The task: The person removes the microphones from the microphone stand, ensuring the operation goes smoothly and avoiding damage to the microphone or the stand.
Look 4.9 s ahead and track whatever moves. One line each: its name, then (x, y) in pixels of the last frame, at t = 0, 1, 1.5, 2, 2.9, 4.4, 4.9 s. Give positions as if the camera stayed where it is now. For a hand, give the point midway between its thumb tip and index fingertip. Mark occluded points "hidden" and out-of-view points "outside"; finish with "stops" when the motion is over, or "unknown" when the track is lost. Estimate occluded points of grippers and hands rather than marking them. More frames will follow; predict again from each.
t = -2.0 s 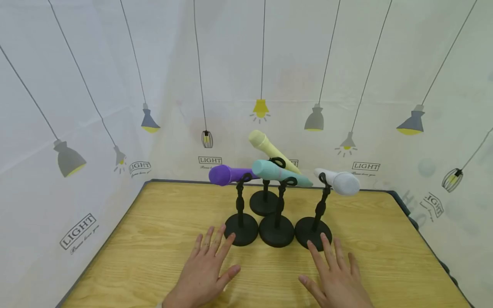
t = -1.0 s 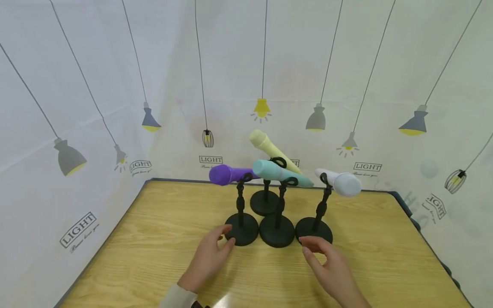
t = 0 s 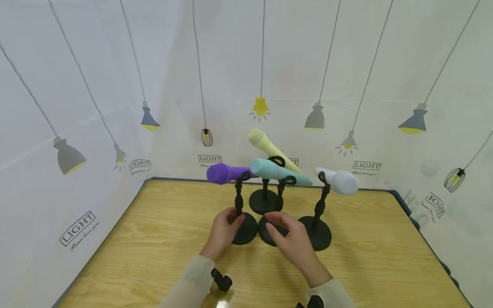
purple microphone: (231, 174) (234, 189) (241, 202) (250, 210) (251, 211) (250, 209) (241, 206)
black microphone stand: (240, 211) (238, 228) (246, 241) (255, 248) (256, 250) stops
left hand: (244, 210) (244, 227) (251, 240) (260, 248) (262, 251) stops
right hand: (265, 216) (268, 218) (268, 216) (262, 211) (245, 209) (239, 206) (230, 203)

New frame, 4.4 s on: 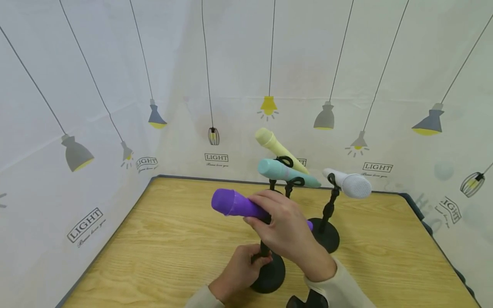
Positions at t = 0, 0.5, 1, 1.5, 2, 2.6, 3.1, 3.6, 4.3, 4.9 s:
purple microphone: (257, 210) (249, 208) (242, 203) (241, 200) (212, 198) (201, 204) (233, 205) (272, 198) (308, 232) (308, 270)
black microphone stand: (265, 252) (265, 254) (265, 256) (265, 256) (263, 260) (263, 262) (265, 252) (264, 248) (253, 245) (249, 244)
left hand: (271, 254) (271, 254) (272, 254) (272, 253) (272, 251) (273, 250) (272, 254) (270, 253) (260, 248) (257, 247)
right hand: (246, 208) (237, 204) (229, 202) (219, 199) (199, 196) (200, 199) (230, 198) (265, 198) (297, 217) (302, 248)

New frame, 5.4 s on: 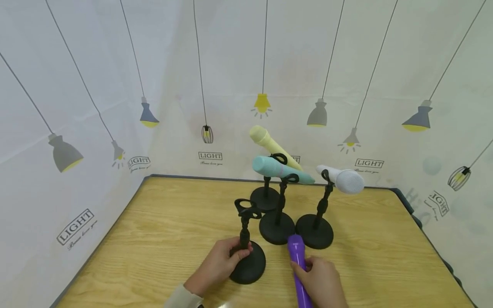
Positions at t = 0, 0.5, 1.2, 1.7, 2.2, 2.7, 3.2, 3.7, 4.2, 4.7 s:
purple microphone: (301, 276) (300, 276) (295, 258) stops
right hand: (294, 261) (298, 259) (260, 236) (242, 233) (242, 232) (244, 229) (243, 231) (244, 230) (246, 232) (249, 232)

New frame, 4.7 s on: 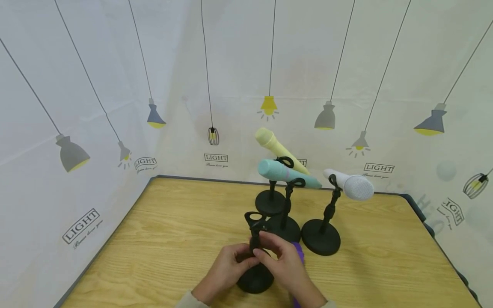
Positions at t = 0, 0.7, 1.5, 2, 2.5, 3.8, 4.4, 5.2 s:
black microphone stand: (255, 248) (239, 237) (210, 213) (193, 204) (185, 196) (176, 189) stops
left hand: (261, 249) (247, 235) (219, 214) (201, 205) (192, 198) (184, 193) (189, 202) (238, 210)
right hand: (254, 236) (252, 230) (236, 223) (230, 224) (226, 224) (219, 228) (226, 228) (258, 220)

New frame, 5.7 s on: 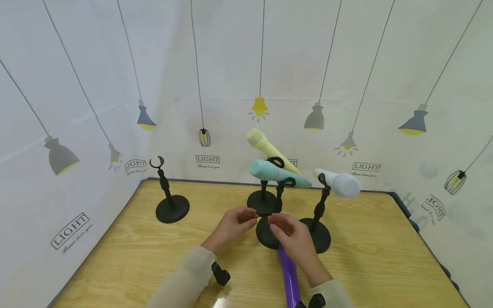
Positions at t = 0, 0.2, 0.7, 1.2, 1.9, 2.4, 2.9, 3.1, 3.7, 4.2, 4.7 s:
teal microphone: (279, 175) (279, 175) (279, 175) (278, 174) (261, 180) (253, 186) (248, 196) (247, 200) (250, 214) (252, 221) (253, 224)
black microphone stand: (278, 210) (278, 210) (278, 210) (276, 213) (262, 219) (255, 225) (252, 237) (252, 241) (254, 252) (258, 259) (259, 261)
left hand: (257, 213) (265, 213) (280, 211) (278, 211) (265, 216) (259, 223) (257, 233) (257, 238) (260, 249) (262, 257) (264, 258)
right hand: (270, 217) (275, 217) (284, 218) (283, 219) (278, 217) (275, 216) (275, 213) (275, 212) (260, 211) (250, 217) (247, 221)

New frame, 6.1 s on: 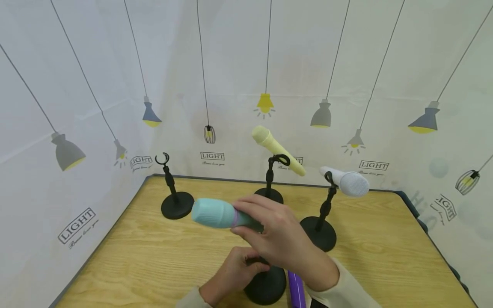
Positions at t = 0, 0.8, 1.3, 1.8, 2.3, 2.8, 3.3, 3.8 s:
teal microphone: (240, 218) (223, 215) (208, 224) (218, 221) (245, 213) (276, 211) (306, 220) (315, 238)
black microphone stand: (264, 268) (264, 271) (264, 282) (265, 282) (266, 262) stops
left hand: (272, 257) (271, 256) (265, 246) (268, 244) (273, 259) stops
right hand: (233, 215) (214, 214) (195, 223) (206, 221) (233, 210) (265, 207) (291, 209) (304, 218)

